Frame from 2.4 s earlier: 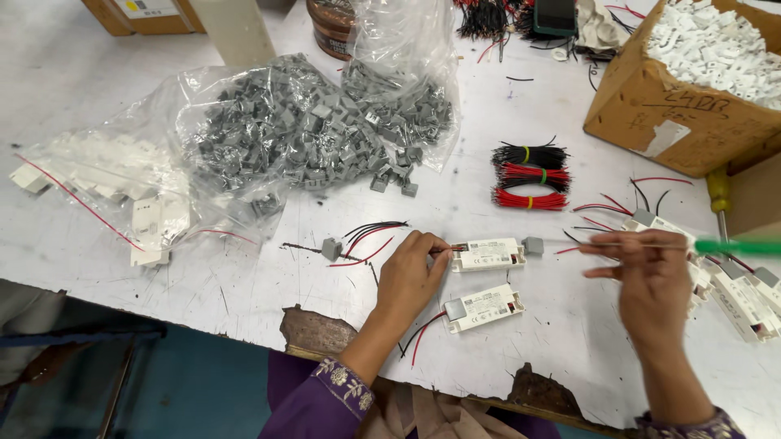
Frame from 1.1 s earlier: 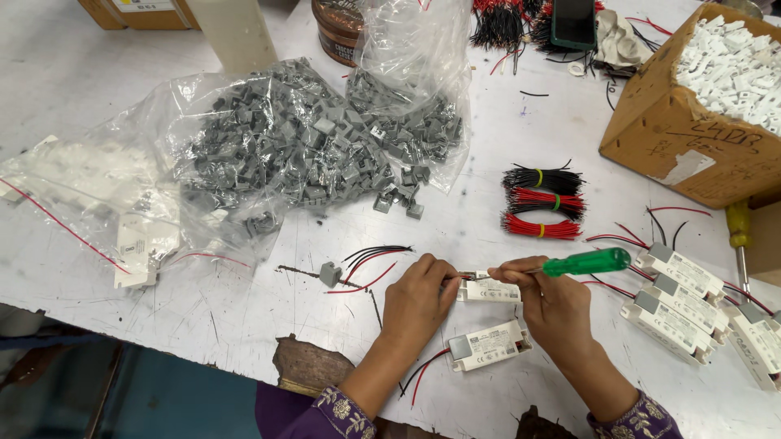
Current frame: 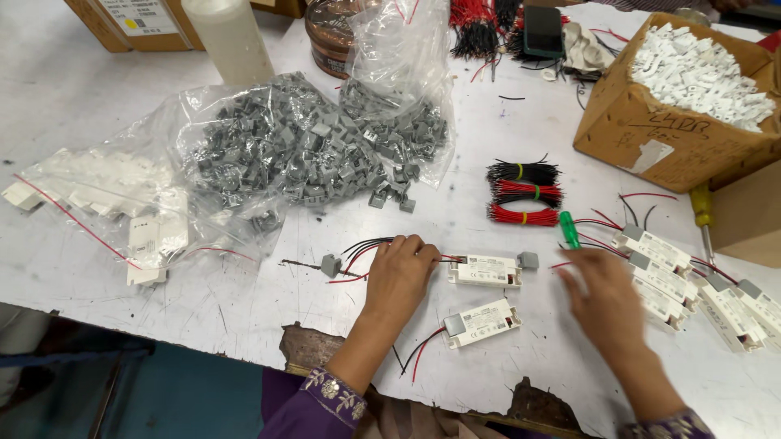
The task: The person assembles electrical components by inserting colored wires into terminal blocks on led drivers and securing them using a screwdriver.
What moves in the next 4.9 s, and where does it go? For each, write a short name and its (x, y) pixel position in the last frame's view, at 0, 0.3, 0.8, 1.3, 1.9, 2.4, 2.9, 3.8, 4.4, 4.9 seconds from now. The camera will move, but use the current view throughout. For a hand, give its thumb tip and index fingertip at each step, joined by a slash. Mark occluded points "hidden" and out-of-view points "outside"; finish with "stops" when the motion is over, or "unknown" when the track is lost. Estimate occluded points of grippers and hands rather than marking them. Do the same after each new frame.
white LED driver with wires: (486, 271) (486, 271) (468, 274) (465, 275) (463, 275) (484, 265) (476, 269) (779, 290) hidden hidden
white LED driver with wires: (481, 323) (481, 323) (481, 323) (481, 323) (481, 323) (481, 323) (481, 323) (750, 299) hidden hidden
small grey terminal cover: (527, 261) (523, 255) (453, 261) (451, 265) (451, 268) (453, 266) (455, 265) hidden hidden hidden
left hand: (434, 265)/(434, 260) (433, 273)/(430, 263) (434, 277)/(429, 272) (434, 275)/(430, 269) (434, 276)/(430, 270) (438, 276)/(428, 274) (435, 278)/(426, 276) (413, 262)/(409, 259) (391, 275)/(386, 272) (133, 263)/(89, 258)
right hand: (560, 275)/(562, 254) (521, 257)/(516, 238) (462, 268)/(450, 254) (458, 270)/(448, 256) (456, 275)/(448, 260) (448, 201)/(462, 241) (467, 332)/(450, 248) (733, 306)/outside (588, 266)/(625, 213) unknown

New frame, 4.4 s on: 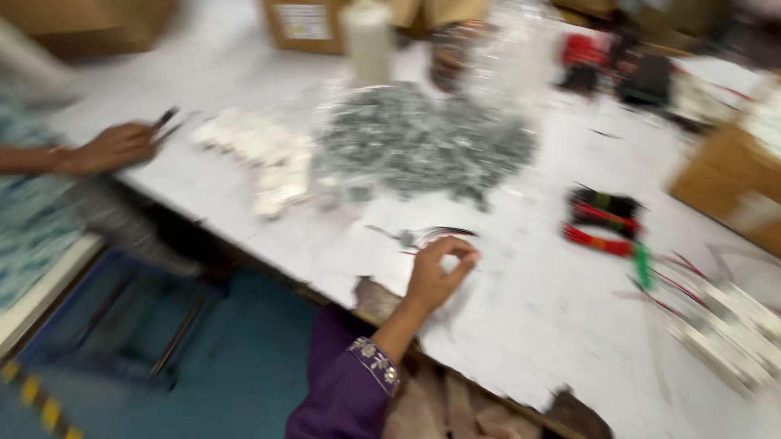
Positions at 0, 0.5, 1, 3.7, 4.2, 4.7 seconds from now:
left hand: (469, 256)/(466, 252) (274, 194)/(247, 183) (293, 209)/(254, 191) unknown

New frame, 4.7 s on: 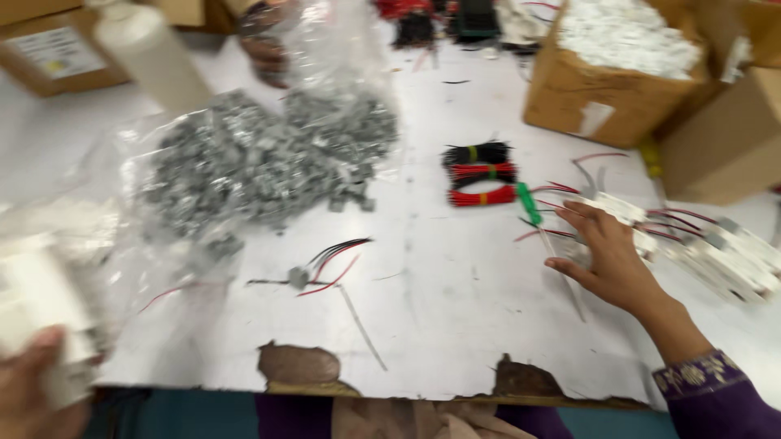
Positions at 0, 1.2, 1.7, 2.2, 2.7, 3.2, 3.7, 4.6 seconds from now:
white LED driver: (31, 293) (408, 268) (408, 268) (408, 268) (408, 268) (396, 271) (383, 273) (409, 288)
white LED driver: (51, 348) (420, 334) (420, 334) (420, 334) (417, 325) (408, 295) (394, 301) (420, 316)
white LED driver: hidden hidden hidden (323, 354) (429, 356) (415, 323) (407, 333) (421, 349)
left hand: (59, 378)/(45, 337) outside (64, 266)/(65, 244) (296, 395)/(277, 379) (419, 388)/(402, 337) (413, 352)/(383, 283) (430, 377)/(360, 268) (455, 354)/(418, 257)
right hand: (551, 265)/(559, 211) (462, 293)/(461, 261) (470, 347)/(470, 311) (456, 323)/(452, 296) (462, 340)/(460, 281) (438, 350)/(400, 256) (425, 379)/(401, 262) (499, 353)/(497, 318)

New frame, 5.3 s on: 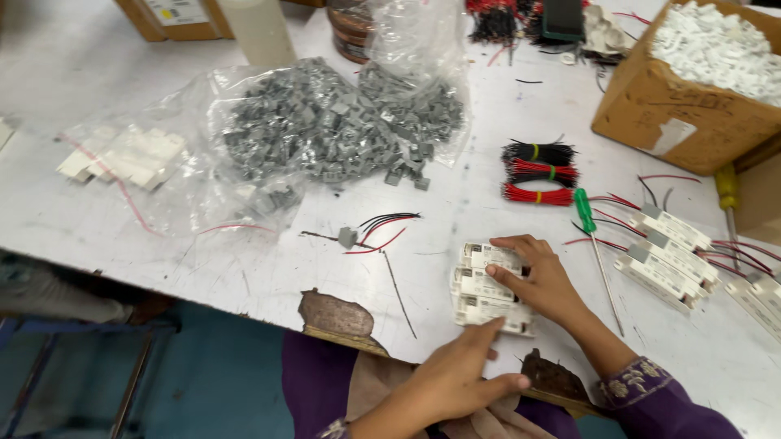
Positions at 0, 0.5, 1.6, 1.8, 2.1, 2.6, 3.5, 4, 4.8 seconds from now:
bundle of red wires: (538, 195) (538, 195) (538, 195) (547, 192) (549, 204) (501, 258) (443, 191) (449, 200) (449, 200)
yellow rubber band: (538, 196) (538, 196) (538, 196) (532, 207) (523, 223) (504, 254) (399, 335) (440, 284) (428, 200)
left hand: (519, 380)/(496, 316) (391, 243)/(386, 235) (472, 208)/(469, 191) (533, 207)/(537, 196) (536, 214)/(539, 204) (491, 250)/(489, 245) (393, 338)/(385, 332) (432, 288)/(427, 281) (425, 197)/(427, 189)
right hand: (491, 275)/(494, 244) (619, 275)/(626, 268) (613, 297)/(620, 279) (595, 293)/(608, 268) (552, 238)/(574, 189) (496, 249)/(506, 240) (435, 203)/(459, 198) (513, 186)/(518, 170) (536, 160)/(529, 141)

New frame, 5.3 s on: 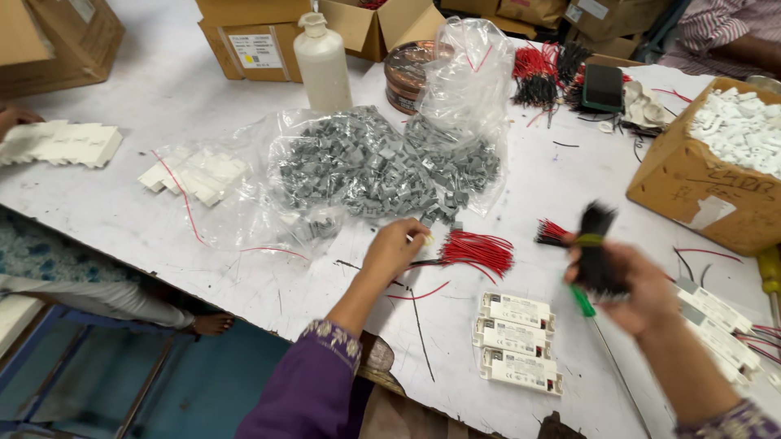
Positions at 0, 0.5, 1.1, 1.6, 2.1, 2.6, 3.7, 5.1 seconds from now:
yellow rubber band: (426, 239) (401, 228) stops
banded bundle of black wires: (594, 248) (509, 307) (479, 334) (467, 342) (465, 336) (512, 371) (465, 341) (471, 358)
left hand: (420, 238)/(422, 230) (498, 311)/(496, 298) (466, 335)/(454, 328) (438, 307)/(431, 299) (435, 303)/(428, 296) (466, 337)/(464, 334) (454, 320)/(450, 310) (445, 345)/(445, 327)
right hand: (612, 242)/(573, 239) (520, 291)/(494, 313) (476, 332)/(465, 340) (463, 342)/(451, 349) (467, 335)/(458, 349) (521, 369)/(470, 360) (472, 329)/(462, 322) (465, 347)/(457, 354)

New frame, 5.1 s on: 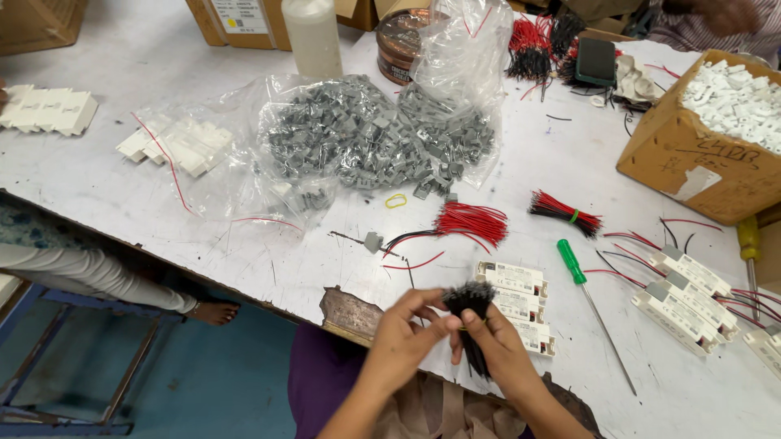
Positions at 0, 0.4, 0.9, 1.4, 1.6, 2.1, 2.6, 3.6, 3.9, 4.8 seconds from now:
green-handled screwdriver: (581, 284) (581, 284) (581, 284) (581, 284) (581, 284) (581, 284) (581, 284) (581, 284) (581, 284) (683, 360)
banded bundle of black wires: (472, 326) (496, 321) (494, 322) (484, 313) (543, 319) (602, 293) (593, 203) (575, 193) stops
small bunch of black wires: hidden (450, 299) (464, 296) (422, 279) (382, 247) (454, 247) (461, 258) (445, 266) stops
left hand: (447, 313)/(446, 296) (452, 295)/(456, 291) (475, 295)/(474, 290) (394, 260)/(402, 259) (381, 237)/(387, 237) (449, 253)/(449, 250) (458, 277)/(457, 253) (416, 254)/(414, 249) (417, 257)/(414, 254) (415, 232)/(413, 232)
right hand: (466, 316)/(457, 324) (499, 304)/(481, 301) (495, 307)/(480, 294) (503, 294)/(488, 307) (561, 300)/(543, 305) (612, 288)/(603, 270) (585, 205)/(590, 188) (616, 351)/(627, 338) (626, 358)/(630, 359) (597, 316)/(587, 308)

